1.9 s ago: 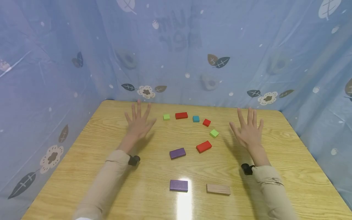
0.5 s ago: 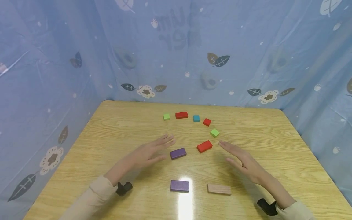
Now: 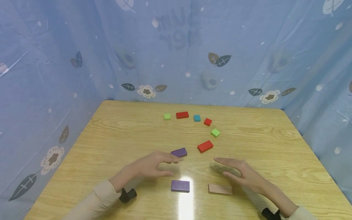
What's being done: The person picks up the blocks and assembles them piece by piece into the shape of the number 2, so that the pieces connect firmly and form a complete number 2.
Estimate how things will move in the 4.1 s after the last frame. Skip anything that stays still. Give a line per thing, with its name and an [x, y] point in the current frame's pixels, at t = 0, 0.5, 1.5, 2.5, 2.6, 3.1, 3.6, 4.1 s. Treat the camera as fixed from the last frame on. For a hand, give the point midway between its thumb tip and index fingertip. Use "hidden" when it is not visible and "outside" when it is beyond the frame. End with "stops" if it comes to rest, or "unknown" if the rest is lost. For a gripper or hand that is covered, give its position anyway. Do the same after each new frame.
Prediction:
purple rectangular block: [180, 186] [180, 186] [182, 179] [187, 178] [188, 179] [189, 180] stops
left hand: [179, 168] [182, 183] [185, 182] [190, 182] [190, 182] [191, 184] stops
right hand: [220, 167] [225, 174] [230, 174] [231, 175] [231, 175] [231, 175] [226, 180] [219, 188]

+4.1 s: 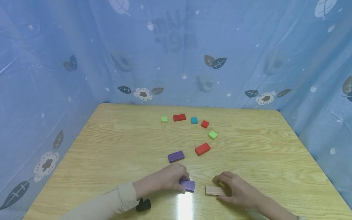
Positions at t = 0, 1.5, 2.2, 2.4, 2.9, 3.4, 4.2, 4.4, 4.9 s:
plain wooden rectangular block: [217, 191] [211, 183] [207, 184] [206, 185] [204, 185] [202, 185] stops
left hand: [188, 189] [189, 189] [188, 190] [188, 190] [188, 189] [188, 189] [188, 189] [187, 182] [172, 148]
right hand: [216, 191] [211, 187] [207, 188] [206, 187] [194, 189] stops

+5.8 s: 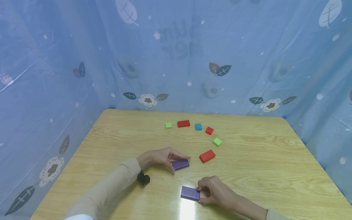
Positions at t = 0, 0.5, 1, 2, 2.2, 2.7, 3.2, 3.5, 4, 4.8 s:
purple rectangular block: [180, 164] [182, 165] [183, 164] [191, 173] [192, 175] [194, 178] [195, 179] stops
left hand: [183, 167] [183, 169] [185, 167] [192, 177] [193, 179] [195, 183] [195, 184] [196, 183] [196, 183] [194, 189]

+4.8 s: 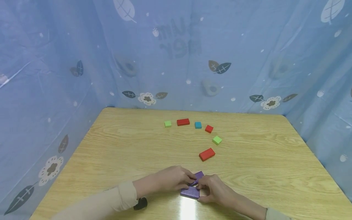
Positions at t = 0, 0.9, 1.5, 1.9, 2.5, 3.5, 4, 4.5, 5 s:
red rectangular block: [207, 155] [207, 155] [207, 155] [207, 155] [210, 153] [210, 170] [211, 170] [209, 169] [208, 169]
right hand: [199, 198] [204, 184] [205, 155] [207, 155] [211, 154] [211, 172] [211, 172] [209, 171] [208, 170]

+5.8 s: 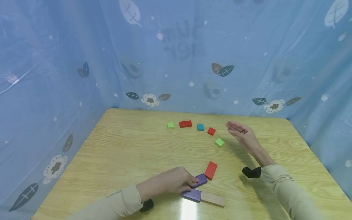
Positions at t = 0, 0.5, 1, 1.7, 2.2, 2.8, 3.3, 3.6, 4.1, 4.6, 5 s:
small green square block: [219, 142] [219, 142] [219, 142] [220, 134] [217, 141] [211, 148] [211, 149] [211, 152] [212, 156] stops
right hand: [230, 129] [225, 138] [222, 141] [222, 136] [219, 143] [213, 150] [214, 152] [214, 155] [215, 159] stops

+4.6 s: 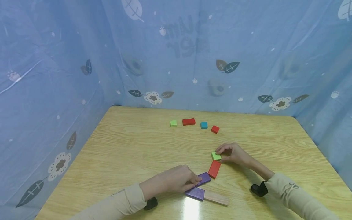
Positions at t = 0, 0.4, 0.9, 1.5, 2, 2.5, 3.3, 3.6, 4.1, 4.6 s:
small red square block: [215, 129] [215, 129] [215, 129] [215, 129] [215, 129] [215, 129] [215, 129] [215, 129] [221, 125] [222, 126]
right hand: [219, 159] [219, 159] [220, 160] [220, 159] [225, 134] [222, 114] [213, 127] [214, 129] [220, 126] [222, 127]

